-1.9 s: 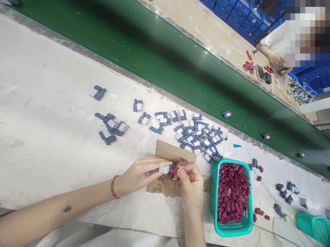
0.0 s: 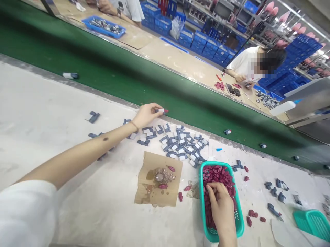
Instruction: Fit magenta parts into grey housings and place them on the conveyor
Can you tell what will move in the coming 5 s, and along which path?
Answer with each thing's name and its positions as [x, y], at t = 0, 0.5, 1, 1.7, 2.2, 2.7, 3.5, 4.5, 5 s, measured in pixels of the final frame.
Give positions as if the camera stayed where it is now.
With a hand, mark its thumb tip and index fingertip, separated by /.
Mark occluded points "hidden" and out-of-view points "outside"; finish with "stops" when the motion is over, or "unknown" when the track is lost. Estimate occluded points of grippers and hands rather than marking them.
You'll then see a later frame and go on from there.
grey housing with white label: [159, 110] [170, 105] stops
small magenta part: [166, 110] [174, 106] [174, 106] [174, 106] [174, 106] [174, 106] [174, 106] hidden hidden
grey housing with white label: [71, 75] [80, 78] [89, 80] [142, 155] [144, 162] [145, 170] [147, 178] [167, 123] [173, 105]
small magenta part: hidden [212, 190] [184, 186] [161, 171] [160, 172] [159, 174] [153, 178] [165, 123] [169, 105]
white squeeze bottle with blue nozzle: [296, 237] [296, 237] [296, 237] [296, 237] [296, 237] [296, 237] [296, 237] outside outside
left hand: [163, 113]/[163, 111] [105, 88]/[101, 78] [93, 82]/[91, 81] [144, 161]/[148, 153] [148, 170]/[153, 161] [147, 167]/[150, 177] [149, 177]/[149, 185] unknown
right hand: [209, 186]/[206, 190] [218, 187]/[213, 183] [186, 179]/[182, 184] [157, 180]/[155, 177] [160, 176]/[156, 178] [163, 174]/[159, 178] [154, 180]/[150, 182] [296, 243]/outside outside

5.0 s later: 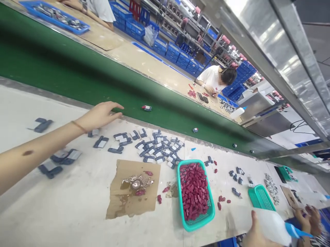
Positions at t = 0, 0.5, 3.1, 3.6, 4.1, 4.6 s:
white squeeze bottle with blue nozzle: [266, 225] hidden [241, 207] [233, 203] stops
grey housing with white label: [94, 132] [94, 132] [118, 154] [128, 173] [128, 176] [123, 168]
small magenta part: hidden hidden hidden [186, 177] [153, 170] [129, 168]
left hand: [126, 111]/[120, 109] [67, 142]/[75, 136] [118, 161]/[120, 155] [130, 174]/[130, 173] [132, 182]/[133, 175] [129, 178]/[131, 171]

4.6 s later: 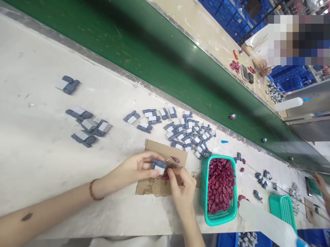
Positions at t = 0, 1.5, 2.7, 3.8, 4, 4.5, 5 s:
grey housing with white label: [159, 166] [171, 180] [193, 100] stops
small magenta part: [168, 172] [179, 183] [197, 104] stops
grey housing with white label: [169, 126] [169, 126] [170, 130] [151, 162] [148, 163] [150, 171] [149, 175]
small magenta part: hidden hidden [222, 181] [162, 170] [169, 172] [164, 177] [156, 177]
left hand: [163, 173]/[162, 161] [163, 179]/[165, 172] [170, 137]/[174, 130] [155, 168]/[154, 158] [154, 167]/[155, 156] [154, 180]/[158, 167] [155, 183]/[156, 171]
right hand: [171, 170]/[168, 180] [180, 178]/[175, 177] [224, 181]/[217, 179] [166, 171]/[162, 176] [172, 169]/[168, 173] [170, 173]/[168, 176] [160, 176]/[158, 178]

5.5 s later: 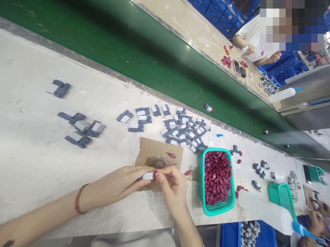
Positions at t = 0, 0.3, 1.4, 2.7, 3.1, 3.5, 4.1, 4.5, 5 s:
grey housing with white label: [148, 176] [158, 179] [225, 114] stops
small magenta part: [155, 176] [166, 178] [195, 100] stops
grey housing with white label: [156, 110] [156, 110] [159, 112] [148, 167] [146, 168] [152, 173] [167, 100] [181, 85] [181, 85]
small magenta part: hidden hidden [195, 174] [155, 170] [151, 170] [160, 175] [180, 102] [187, 80] [187, 80]
grey housing with white label: [166, 110] [166, 110] [166, 110] [166, 110] [166, 110] [166, 110] [166, 110] [169, 110] [164, 125]
left hand: [149, 180]/[157, 177] [154, 180]/[162, 171] [161, 116]/[162, 111] [155, 170]/[159, 161] [153, 172]/[160, 164] [154, 175]/[161, 168] [163, 100]/[160, 94] [167, 111]/[173, 108] [166, 121]/[168, 124]
right hand: [157, 172]/[156, 176] [184, 175]/[178, 175] [193, 169]/[188, 169] [165, 161]/[165, 170] [159, 164]/[158, 172] [160, 169]/[156, 174] [212, 159]/[210, 159] [219, 158]/[215, 156] [208, 165]/[203, 163]

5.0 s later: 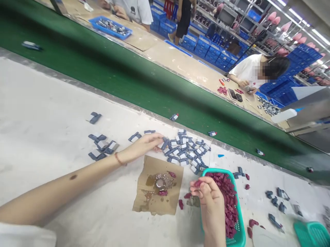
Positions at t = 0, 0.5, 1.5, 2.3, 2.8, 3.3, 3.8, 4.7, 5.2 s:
grey housing with white label: [163, 144] [149, 169] [150, 182] [149, 184] [163, 135] [224, 142] stops
small magenta part: [197, 184] [164, 178] [154, 180] [151, 181] [172, 136] [192, 129] stops
grey housing with white label: [149, 133] [149, 133] [149, 133] [149, 133] [149, 133] [149, 133] [150, 135] [148, 175] [149, 177]
small magenta part: hidden hidden hidden hidden hidden hidden [200, 184] [159, 183] [159, 179]
left hand: [165, 140]/[168, 143] [152, 170]/[155, 163] [150, 180]/[151, 190] [151, 185]/[151, 194] [166, 137]/[166, 134] [157, 124]/[160, 120] [153, 137]/[155, 136] [151, 175]/[152, 171] [152, 182]/[150, 176]
right hand: [201, 182]/[198, 181] [169, 181]/[168, 181] [161, 183]/[160, 183] [156, 186]/[152, 189] [215, 190]/[209, 185] [212, 184]/[208, 182] [204, 184]/[201, 181] [165, 183]/[160, 187] [168, 178]/[167, 186]

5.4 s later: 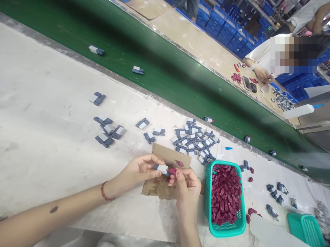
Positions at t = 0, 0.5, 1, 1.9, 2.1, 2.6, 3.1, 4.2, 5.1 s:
grey housing with white label: [161, 169] [165, 173] [182, 152] [212, 115] stops
small magenta part: [172, 171] [173, 175] [190, 153] [217, 118] stops
grey housing with white label: [138, 70] [138, 70] [138, 70] [177, 97] [184, 129] [159, 166] [152, 164] [151, 166] [177, 104]
small magenta part: hidden hidden hidden [221, 177] [215, 183] [182, 172] [167, 169] [164, 168] [175, 106]
right hand: [177, 169]/[174, 176] [173, 172]/[170, 177] [220, 177]/[216, 172] [222, 182]/[218, 175] [215, 184]/[213, 178] [183, 173]/[182, 169] [167, 168]/[170, 181] [170, 160]/[169, 175] [222, 187]/[218, 181]

